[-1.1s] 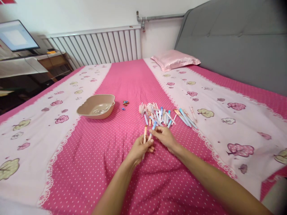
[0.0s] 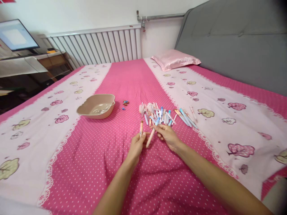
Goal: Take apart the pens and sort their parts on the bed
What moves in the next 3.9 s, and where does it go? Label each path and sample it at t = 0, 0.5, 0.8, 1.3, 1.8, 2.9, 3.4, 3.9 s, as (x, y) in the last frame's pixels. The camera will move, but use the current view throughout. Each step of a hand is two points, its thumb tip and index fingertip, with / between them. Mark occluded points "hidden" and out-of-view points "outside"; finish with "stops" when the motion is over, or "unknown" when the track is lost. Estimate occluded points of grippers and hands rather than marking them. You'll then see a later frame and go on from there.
white pen with orange cap: (141, 131) (142, 134) (144, 135) (144, 135) (145, 134) (145, 135) (146, 136) (141, 134)
pale pink pen body: (151, 137) (151, 142) (153, 142) (151, 141) (152, 142) (152, 143) (151, 145) (149, 141)
blue pen cap: (157, 122) (153, 124) (153, 124) (154, 123) (154, 124) (158, 124) (188, 111) hidden
left hand: (147, 132)/(150, 135) (157, 141)/(152, 142) (154, 138)/(157, 141) (155, 138)/(153, 141) (154, 138)/(156, 142) (156, 140)/(155, 143) (156, 141)/(155, 143) (153, 137)/(152, 138)
right hand: (153, 126)/(152, 130) (150, 130)/(152, 135) (152, 128)/(151, 132) (152, 130)/(149, 128) (153, 129)/(149, 125) (154, 125)/(157, 128) (179, 110)/(182, 114) (155, 125)/(157, 128)

